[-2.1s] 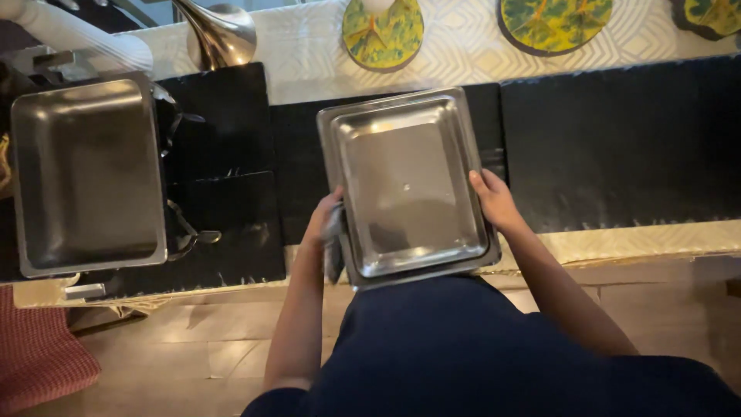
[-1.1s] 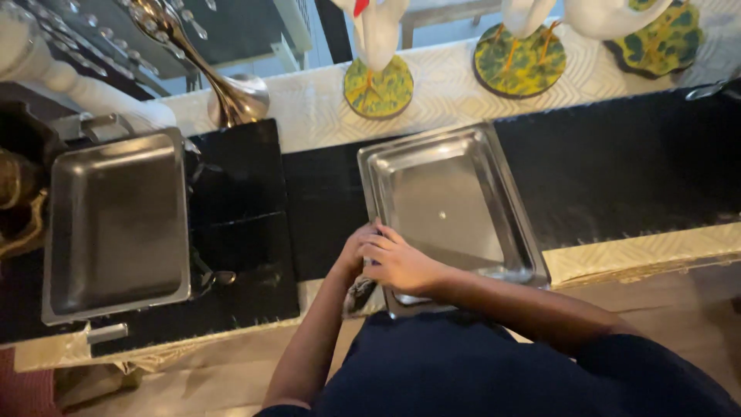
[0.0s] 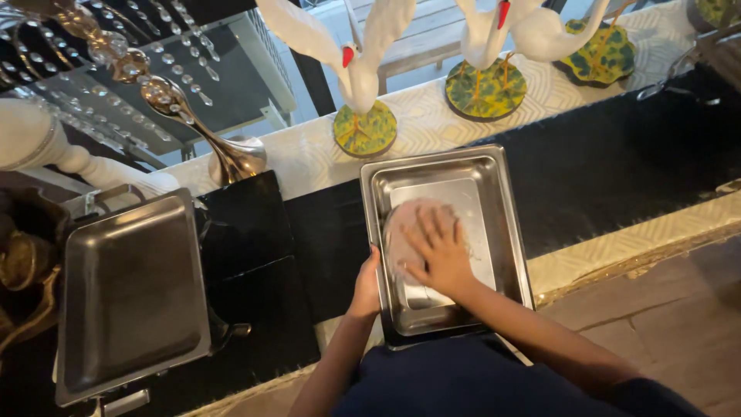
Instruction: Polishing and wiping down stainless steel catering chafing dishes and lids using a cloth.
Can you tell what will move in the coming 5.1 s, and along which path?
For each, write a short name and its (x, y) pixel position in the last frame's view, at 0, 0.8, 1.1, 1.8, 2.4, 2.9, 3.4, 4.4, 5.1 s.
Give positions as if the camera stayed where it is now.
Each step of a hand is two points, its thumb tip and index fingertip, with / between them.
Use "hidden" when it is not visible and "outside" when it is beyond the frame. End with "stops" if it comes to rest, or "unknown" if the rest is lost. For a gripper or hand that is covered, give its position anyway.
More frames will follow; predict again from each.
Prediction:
steel chafing dish lid with knob: (442, 243) (444, 196) (467, 203) (379, 227) (396, 229) (416, 226) (438, 240) (454, 249) (446, 248)
grey-pink wiping cloth: (417, 237) (405, 258) (404, 230) (455, 259) (467, 248) (474, 191) (510, 141) (435, 153) (459, 173)
left hand: (374, 247)/(400, 244) (380, 228)/(407, 235) (402, 239)/(413, 214) (316, 266)/(344, 261) (346, 264)/(364, 270) (381, 268)/(387, 270) (381, 271)/(389, 278) (388, 257)/(406, 258) (379, 263)/(397, 263)
right hand: (406, 266)/(405, 228) (416, 288)/(407, 253) (417, 264)/(405, 223) (480, 278)/(452, 271) (485, 266)/(468, 247) (472, 199)/(478, 203) (508, 145)/(505, 153) (426, 181)/(432, 136) (467, 192)/(470, 153)

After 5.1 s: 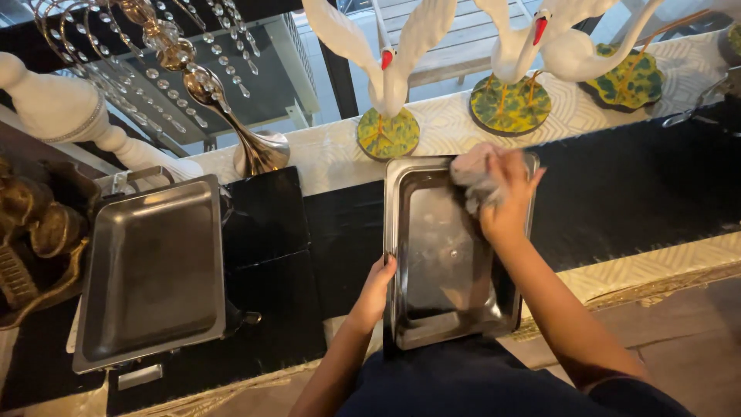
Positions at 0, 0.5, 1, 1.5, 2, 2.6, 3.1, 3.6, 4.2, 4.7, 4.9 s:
steel chafing dish lid with knob: (457, 249) (463, 251) (464, 252) (489, 243) (504, 227) (495, 181) (409, 191) (467, 215) (475, 240) (483, 183) (495, 173)
grey-pink wiping cloth: (477, 176) (428, 185) (483, 174) (496, 152) (529, 156) (464, 225) (509, 238) (569, 206) (570, 265) (498, 252) (518, 211)
left hand: (391, 257)/(408, 259) (400, 264)/(411, 263) (407, 263)/(413, 267) (431, 260)/(439, 264) (455, 250)/(457, 259) (449, 237)/(454, 216) (342, 251)/(370, 239) (366, 228)/(399, 224) (358, 185)/(378, 194) (423, 197)/(444, 184) (475, 217)/(485, 184)
right hand: (483, 195)/(490, 157) (431, 192)/(436, 163) (486, 183)/(501, 159) (500, 161)/(508, 138) (497, 175)/(530, 139) (463, 268)/(458, 232) (516, 256)/(503, 228) (548, 220)/(556, 226) (568, 294)/(552, 269) (496, 309)/(482, 241) (509, 237)/(514, 173)

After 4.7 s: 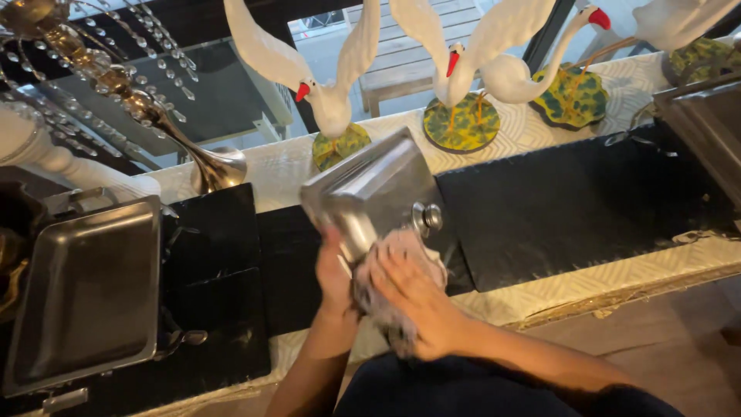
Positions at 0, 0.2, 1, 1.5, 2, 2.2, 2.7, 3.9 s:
steel chafing dish lid with knob: (388, 214) (385, 209) (369, 190) (350, 211) (384, 231) (397, 246) (421, 262) (425, 269)
grey-pink wiping cloth: (397, 284) (397, 249) (385, 262) (454, 214) (488, 201) (497, 203) (540, 181) (509, 190)
left hand: (328, 230)/(351, 216) (361, 254)/(382, 218) (324, 235)/(337, 209) (232, 237)/(274, 202) (282, 297)/(315, 262) (286, 321)/(312, 258) (319, 330)/(339, 263) (357, 293)/(375, 257)
right hand: (396, 339)/(378, 274) (389, 275)/(394, 212) (374, 323)/(362, 280) (447, 252)/(458, 201) (484, 189)/(474, 206) (489, 203)/(482, 214) (530, 190)/(519, 192) (517, 200)/(510, 185)

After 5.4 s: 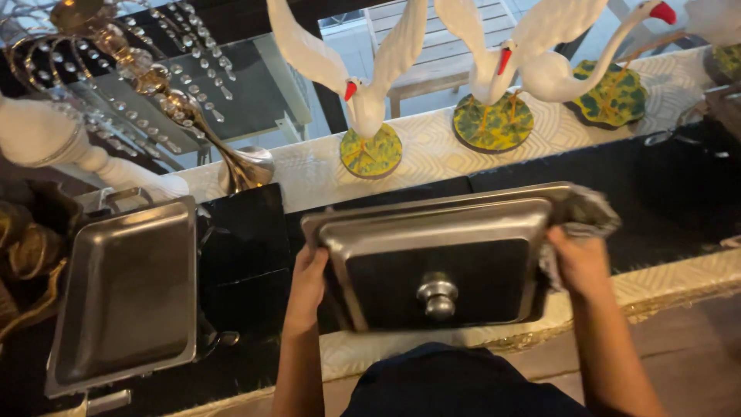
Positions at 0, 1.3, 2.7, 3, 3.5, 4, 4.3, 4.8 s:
steel chafing dish lid with knob: (434, 264) (445, 247) (386, 246) (403, 253) (419, 259) (414, 255) (413, 261) (402, 253)
grey-pink wiping cloth: (579, 226) (443, 196) (484, 269) (509, 235) (509, 261) (514, 267) (513, 275) (514, 292)
left hand: (316, 251)/(325, 233) (370, 234)/(401, 222) (295, 249)/(329, 228) (309, 243)/(342, 231) (340, 254)/(359, 251) (325, 248)/(355, 244) (321, 246)/(352, 242) (310, 242)/(315, 221)
right hand: (552, 231)/(554, 214) (416, 213)/(432, 176) (489, 301)/(473, 279) (521, 243)/(515, 247) (505, 263)/(491, 267) (499, 273)/(501, 269) (495, 274)/(491, 263) (514, 306)/(521, 299)

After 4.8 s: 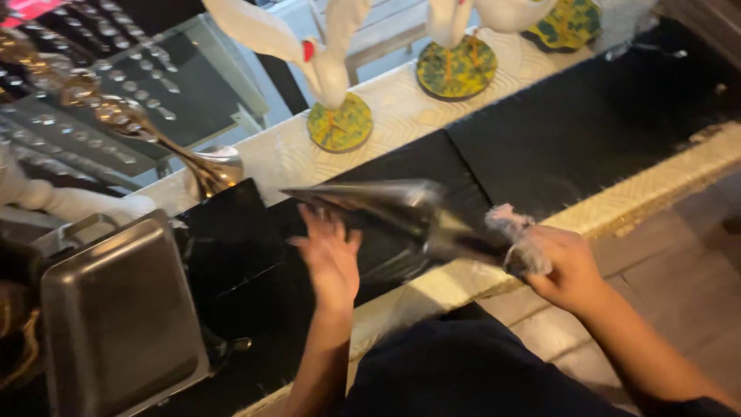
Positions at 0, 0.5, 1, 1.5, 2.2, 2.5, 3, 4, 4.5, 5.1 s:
steel chafing dish lid with knob: (399, 222) (452, 223) (512, 212) (572, 179) (551, 201) (547, 190) (547, 192) (546, 200) (519, 170) (519, 170)
grey-pink wiping cloth: (518, 241) (573, 265) (574, 213) outside (681, 165) (672, 156) (673, 151) (703, 152) (589, 175) (469, 400)
left hand: (304, 227)/(305, 204) (345, 193)/(373, 189) (457, 190)/(487, 177) (515, 152)/(551, 140) (503, 179)/(495, 196) (501, 168)/(493, 181) (496, 176)/(492, 188) (494, 182)/(491, 190) (522, 202)/(509, 215) (440, 402)/(442, 392)
right hand: (520, 254)/(526, 246) (587, 297)/(580, 268) (566, 220)/(574, 194) (733, 136)/(724, 145) (675, 167)/(679, 169) (667, 160)/(680, 160) (670, 154)/(682, 156) (696, 150)/(700, 146) (589, 179)/(584, 173) (459, 374)/(440, 355)

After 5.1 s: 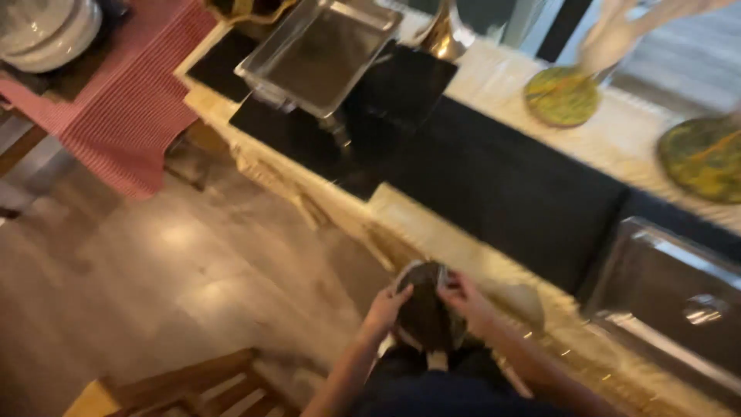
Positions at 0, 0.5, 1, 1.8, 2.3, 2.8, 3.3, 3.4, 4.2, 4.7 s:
grey-pink wiping cloth: (425, 307) (367, 253) (388, 130) (360, 74) (350, 58) (398, 146) (501, 142) (452, 126) (510, 156) (407, 161)
deep steel chafing pan: (321, 52) (321, 52) (321, 52) (340, 29) (340, 16) (398, 71) (474, 159) (487, 169) (511, 178) (500, 104)
left hand: (410, 284)/(415, 286) (342, 226)/(353, 224) (247, 69)/(252, 73) (283, 18)/(269, 27) (273, 5)/(258, 18) (286, 65)/(302, 35) (390, 141)/(399, 152) (404, 149)/(414, 165) (426, 177)/(451, 153) (406, 126)/(425, 108)
right hand: (445, 286)/(446, 268) (389, 233)/(385, 233) (393, 82)/(385, 104) (360, 40)/(376, 53) (358, 23)/(371, 38) (420, 121)/(417, 136) (458, 187)/(491, 167) (408, 168)/(444, 136) (478, 168)/(488, 165) (393, 190)/(401, 166)

